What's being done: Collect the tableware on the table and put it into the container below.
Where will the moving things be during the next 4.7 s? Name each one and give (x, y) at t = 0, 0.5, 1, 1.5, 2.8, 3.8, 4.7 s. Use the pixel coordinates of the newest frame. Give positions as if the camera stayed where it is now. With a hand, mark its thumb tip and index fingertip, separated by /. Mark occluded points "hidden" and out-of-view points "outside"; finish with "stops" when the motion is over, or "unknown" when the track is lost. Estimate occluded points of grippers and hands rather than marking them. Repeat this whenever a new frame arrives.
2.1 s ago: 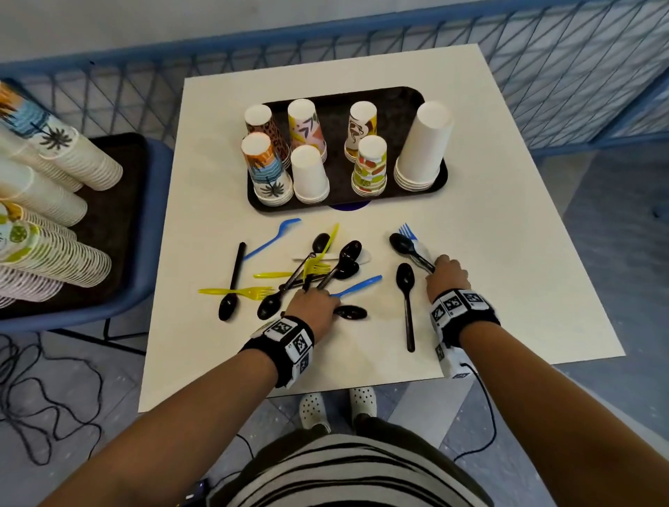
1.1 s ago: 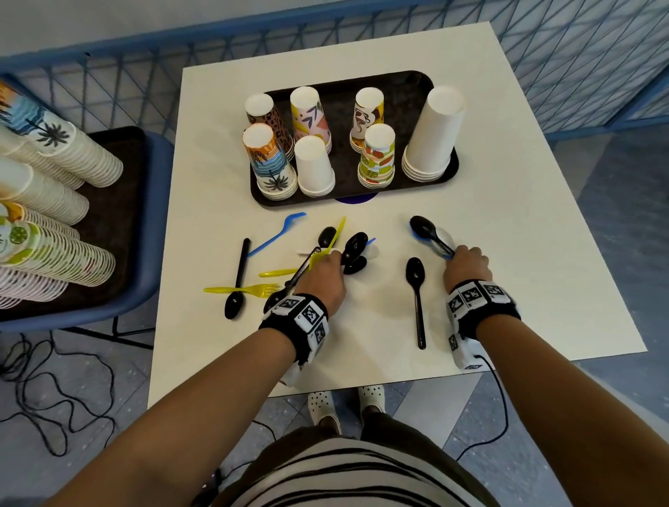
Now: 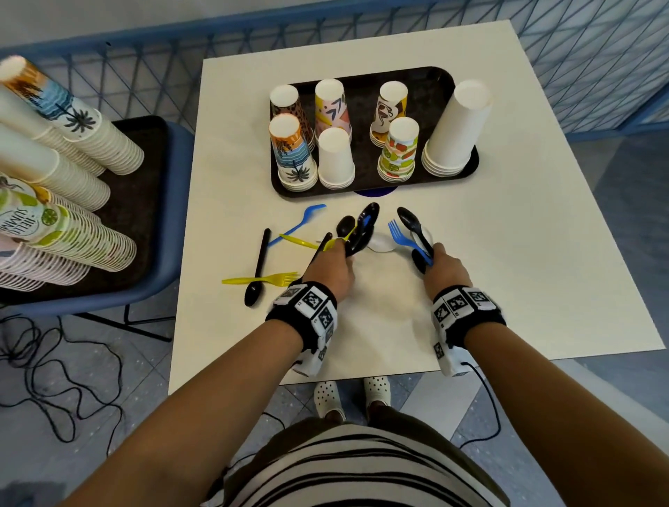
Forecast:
bunch of plastic cutlery, mostly black spoons with a blue knife: (353, 234) (314, 244) (315, 240) (266, 242) (292, 253) (338, 230) (273, 226)
bunch of plastic cutlery with blue fork and black spoons: (412, 236) (361, 221) (336, 219) (349, 220) (334, 243) (380, 223) (343, 227)
left hand: (350, 253)/(342, 246) (317, 270)/(300, 265) (311, 258)/(310, 262) (272, 270)/(258, 267) (288, 273)/(274, 270) (313, 246)/(315, 237) (267, 252)/(262, 237)
right hand: (420, 254)/(433, 261) (375, 247)/(384, 234) (347, 234)/(351, 221) (349, 237)/(376, 237) (351, 257)/(356, 244) (396, 245)/(405, 242) (356, 238)/(358, 227)

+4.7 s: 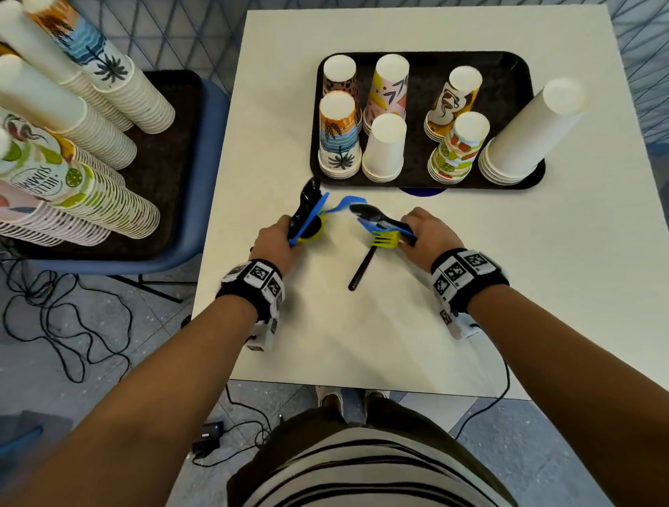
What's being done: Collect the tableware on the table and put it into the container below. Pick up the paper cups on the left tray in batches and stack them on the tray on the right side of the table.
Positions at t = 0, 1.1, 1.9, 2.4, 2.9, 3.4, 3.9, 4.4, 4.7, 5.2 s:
bunch of plastic cutlery, mostly black spoons with a blue knife: (306, 214) (314, 223) (160, 302) (128, 351) (197, 345) (228, 336) (246, 346) stops
bunch of plastic cutlery with blue fork and black spoons: (383, 227) (357, 252) (212, 274) (148, 324) (223, 325) (244, 323) (251, 341) stops
stack of pink fruit-pattern paper cups: (48, 220) (48, 220) (48, 220) (48, 220) (48, 220) (48, 220) (48, 220) (48, 220) (48, 220) (23, 193)
left hand: (297, 242)/(293, 224) (297, 251)/(296, 245) (130, 348)/(137, 345) (98, 379)/(98, 375) (169, 365)/(166, 360) (208, 347)/(207, 354) (197, 351)/(200, 353) (102, 360)/(106, 356) (66, 307)/(63, 292) (52, 210)/(2, 206)
right hand: (396, 241)/(398, 228) (383, 265)/(382, 258) (175, 323)/(178, 311) (103, 367)/(115, 360) (183, 359)/(196, 355) (214, 344)/(224, 342) (204, 346)/(212, 342) (115, 347)/(125, 335) (81, 302)/(88, 284) (69, 222)/(117, 161)

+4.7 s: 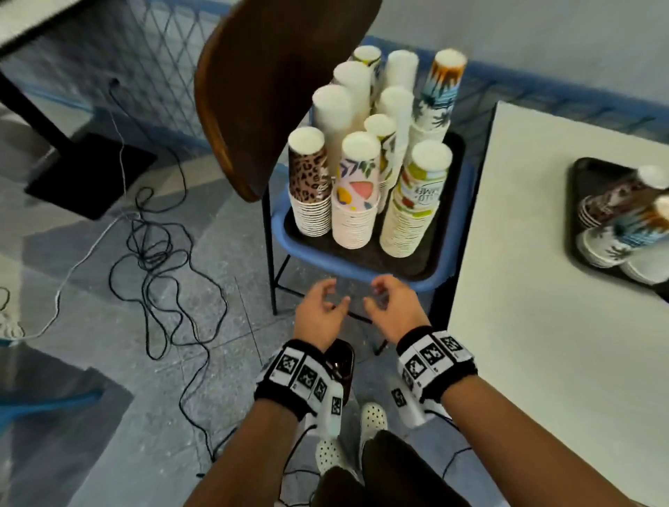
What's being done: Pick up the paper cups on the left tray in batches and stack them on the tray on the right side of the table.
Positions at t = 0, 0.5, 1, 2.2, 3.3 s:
stack of pink fruit-pattern paper cups: (356, 191) (355, 189) (355, 190) (412, 189) outside
stack of green Hello Summer paper cups: (416, 200) (416, 200) (415, 198) (480, 201) outside
left hand: (347, 300)/(337, 284) (384, 213)/(331, 194) (390, 214)/(335, 192) (441, 234)/(407, 193) outside
right hand: (364, 300)/(368, 285) (409, 230)/(455, 192) (394, 226)/(427, 181) (447, 242)/(483, 203) outside

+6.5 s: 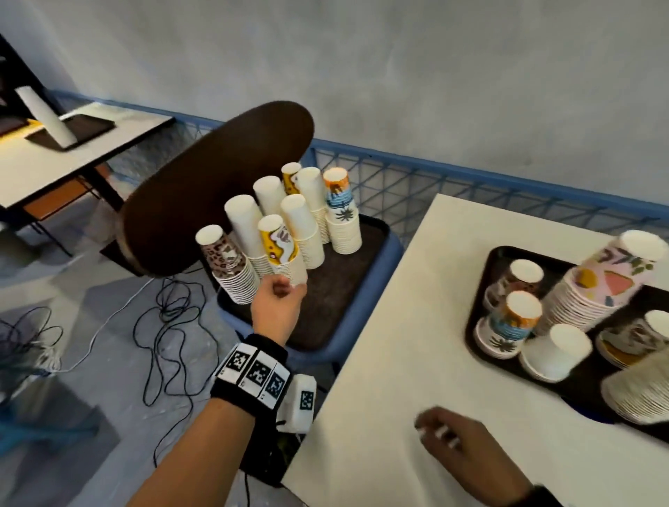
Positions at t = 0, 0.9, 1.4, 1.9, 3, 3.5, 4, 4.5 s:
stack of leopard-print paper cups: (228, 264) (257, 283) (266, 289) (272, 287) (289, 294) (284, 297) (287, 286) (285, 283)
stack of yellow patterned paper cups: (282, 251) (282, 250) (279, 261) (285, 264) (306, 258) (306, 258) (306, 258) (292, 255)

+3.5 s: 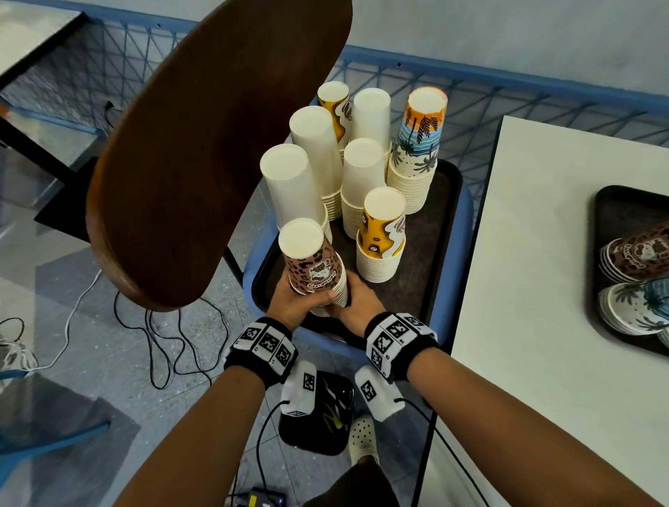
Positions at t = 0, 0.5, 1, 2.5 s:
stack of leopard-print paper cups: (314, 267) (316, 252) (317, 247) outside
stack of yellow patterned paper cups: (382, 235) (382, 235) (364, 232) outside
left hand: (334, 295)/(314, 263) (339, 281)/(313, 248) (341, 271)/(318, 242) outside
right hand: (321, 309)/(335, 274) (363, 277)/(400, 262) (340, 266)/(368, 218) outside

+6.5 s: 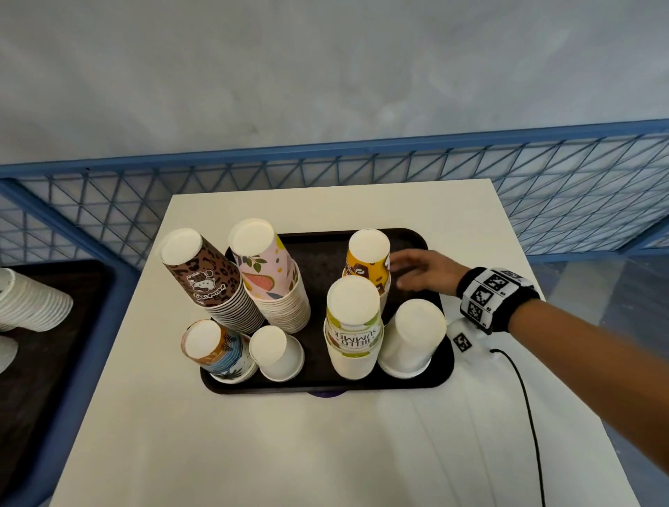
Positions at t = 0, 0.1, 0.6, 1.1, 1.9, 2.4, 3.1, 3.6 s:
stack of large white paper cups: (31, 301) (31, 301) (31, 301) (31, 301) outside outside outside outside

